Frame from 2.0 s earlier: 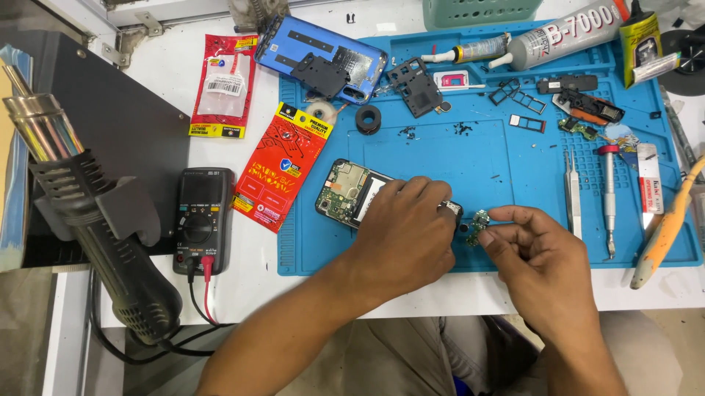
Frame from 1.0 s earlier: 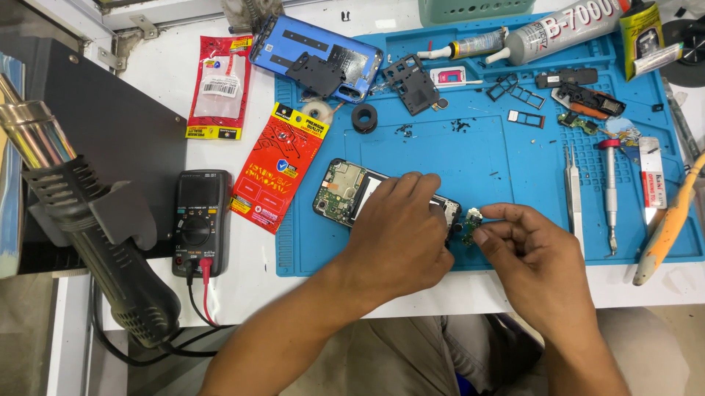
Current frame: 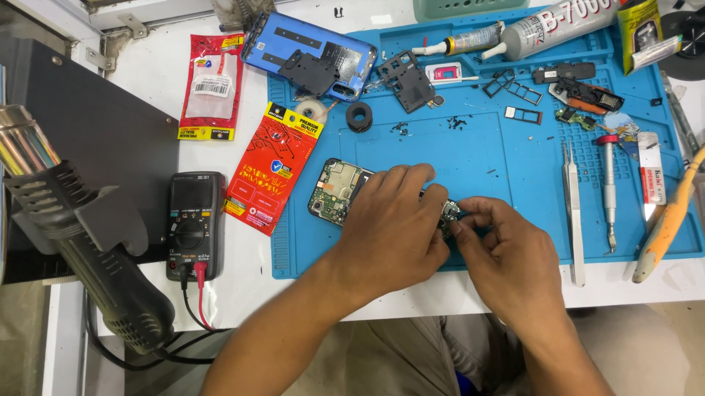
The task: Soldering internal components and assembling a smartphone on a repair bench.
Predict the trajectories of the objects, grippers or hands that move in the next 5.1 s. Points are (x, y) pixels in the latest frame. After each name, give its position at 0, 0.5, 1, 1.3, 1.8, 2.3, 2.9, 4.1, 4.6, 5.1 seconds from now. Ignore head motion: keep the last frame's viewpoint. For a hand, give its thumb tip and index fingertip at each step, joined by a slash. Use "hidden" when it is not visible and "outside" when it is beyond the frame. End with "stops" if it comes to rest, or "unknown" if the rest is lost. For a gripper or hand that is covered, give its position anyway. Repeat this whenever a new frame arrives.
opened smartphone with exposed battery: (380, 207) (381, 209) (381, 211) (380, 209) (381, 210) (378, 209) (380, 209) (380, 213) (383, 214) (398, 212)
small green circuit board: (448, 218) (447, 221) (447, 225) (446, 223) (447, 223) (445, 223) (443, 220) (443, 223) (444, 226) (461, 229)
left hand: (434, 231)/(432, 206) (436, 208)/(445, 204) (437, 208)/(450, 206) (437, 209)/(449, 207) (439, 214)/(449, 209) (437, 210)/(450, 208) (421, 266)/(432, 197) (434, 226)/(431, 205) (414, 266)/(432, 200) (422, 266)/(447, 204)
right hand: (462, 229)/(460, 208) (458, 226)/(456, 208) (457, 236)/(453, 209) (453, 235)/(452, 210) (456, 236)/(452, 210) (450, 238)/(448, 210) (450, 240)/(452, 215) (464, 228)/(456, 217) (457, 227)/(454, 216) (469, 227)/(453, 216)

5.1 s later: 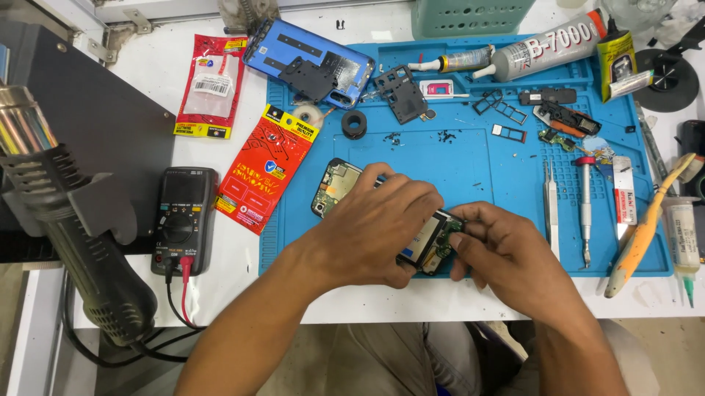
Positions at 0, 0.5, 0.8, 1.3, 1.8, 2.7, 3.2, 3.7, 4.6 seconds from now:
opened smartphone with exposed battery: (387, 217) (439, 201) (520, 137) (533, 135) (513, 146) (525, 154) (519, 162) (476, 186) (479, 187)
small green circuit board: (446, 236) (496, 235) (560, 214) (556, 235) (538, 229) (523, 238) (526, 244) (499, 262) (502, 264)
left hand: (407, 270)/(433, 210) (460, 259)/(504, 200) (521, 201)/(450, 109) (561, 223)/(533, 157) (531, 217)/(509, 166) (530, 229)/(500, 181) (525, 214)/(516, 179) (510, 193)/(522, 158) (509, 190)/(522, 156)
right hand: (454, 234)/(439, 224) (507, 230)/(491, 205) (575, 220)/(575, 187) (561, 243)/(570, 222) (546, 233)/(550, 222) (540, 243)/(540, 236) (542, 239)/(539, 232) (517, 250)/(497, 232) (521, 254)/(510, 215)

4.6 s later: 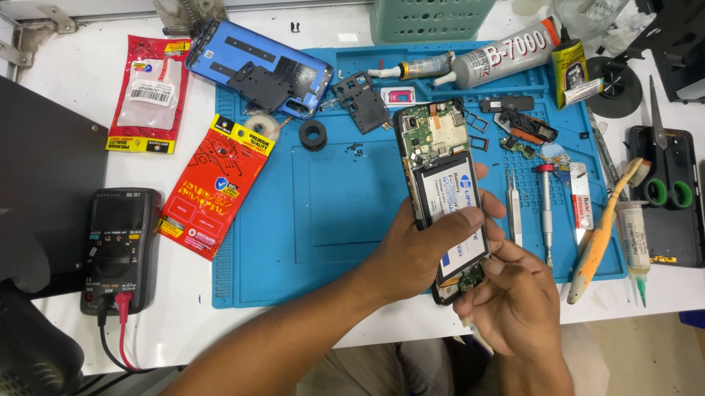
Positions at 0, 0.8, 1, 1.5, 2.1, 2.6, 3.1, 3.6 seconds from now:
opened smartphone with exposed battery: (445, 201) (447, 202) (446, 202) (443, 201) (442, 198) (443, 198) (452, 204) (461, 207)
small green circuit board: (471, 277) (473, 280) (474, 279) (472, 277) (469, 273) (475, 277) (485, 286) (488, 279)
left hand: (475, 211)/(486, 171) (478, 212)/(491, 173) (479, 211)/(491, 171) (478, 212)/(489, 172) (475, 210)/(486, 171) (469, 207)/(490, 169) (491, 230)/(513, 177) (501, 214)/(474, 151)
right hand: (490, 267)/(477, 227) (489, 267)/(478, 230) (491, 267)/(480, 229) (487, 271)/(477, 230) (485, 265)/(468, 234) (490, 282)/(474, 231) (494, 289)/(479, 248) (497, 277)/(476, 240)

